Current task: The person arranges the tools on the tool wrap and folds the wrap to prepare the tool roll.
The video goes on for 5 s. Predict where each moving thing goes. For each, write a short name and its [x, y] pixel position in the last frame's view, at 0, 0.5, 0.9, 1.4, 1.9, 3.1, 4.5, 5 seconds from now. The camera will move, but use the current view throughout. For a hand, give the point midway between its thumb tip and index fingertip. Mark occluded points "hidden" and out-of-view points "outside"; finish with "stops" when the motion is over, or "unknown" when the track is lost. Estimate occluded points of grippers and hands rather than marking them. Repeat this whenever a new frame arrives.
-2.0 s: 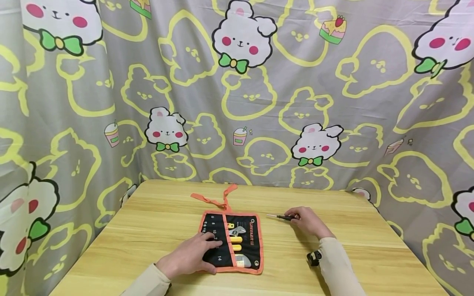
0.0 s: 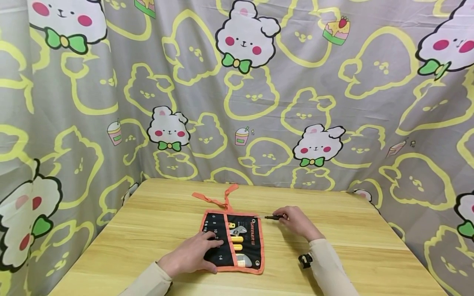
small black screwdriver: [272, 217] [266, 217] [259, 217] [249, 216] [242, 216] [237, 218] [234, 218] [232, 218]
right hand: [278, 219] [271, 219] [263, 219] [253, 219] [246, 219] [241, 222] [238, 221] [236, 221]

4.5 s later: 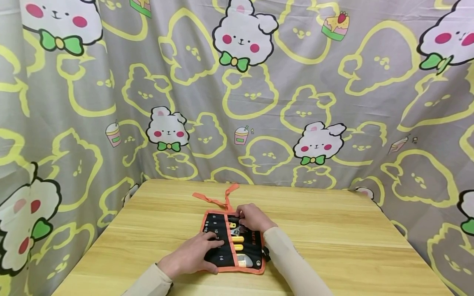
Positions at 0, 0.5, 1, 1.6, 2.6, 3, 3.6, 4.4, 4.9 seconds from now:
black tool wrap with orange trim: [233, 242] [233, 242] [233, 242] [233, 242] [243, 242] [246, 247] stops
left hand: [222, 260] [223, 260] [222, 261] [223, 261] [235, 264] [234, 270] [232, 270] [229, 261] [230, 261]
right hand: [238, 221] [236, 221] [232, 220] [234, 224] [259, 264] [262, 274] [263, 270] [262, 261] [260, 259]

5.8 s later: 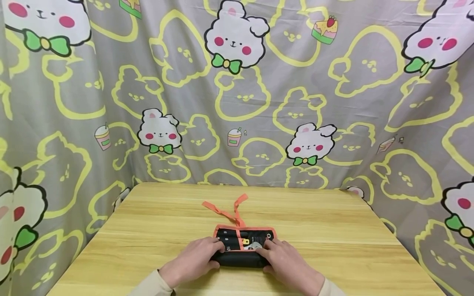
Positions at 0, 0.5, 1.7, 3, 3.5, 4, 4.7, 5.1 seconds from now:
black tool wrap with orange trim: [244, 247] [245, 250] [246, 256] [246, 257] [248, 257] [249, 261] [250, 269] [243, 262]
right hand: [259, 265] [259, 268] [268, 260] [266, 250] [268, 253] [268, 255] [262, 270] [263, 271]

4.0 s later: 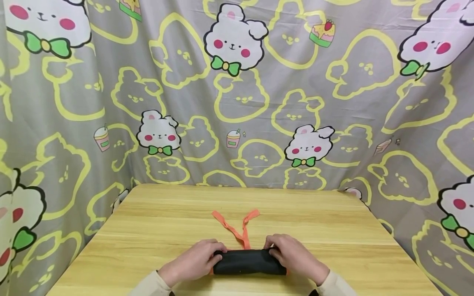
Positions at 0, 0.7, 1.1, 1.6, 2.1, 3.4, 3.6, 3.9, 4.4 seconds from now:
black tool wrap with orange trim: [248, 261] [249, 270] [242, 263] [244, 261] [244, 258] [247, 254] [248, 252] [248, 248] [248, 241]
left hand: [226, 260] [229, 269] [227, 261] [226, 264] [226, 264] [224, 255] [224, 252] [224, 250] [221, 247]
right hand: [267, 255] [261, 271] [262, 272] [262, 268] [263, 264] [265, 255] [266, 249] [267, 245] [266, 251]

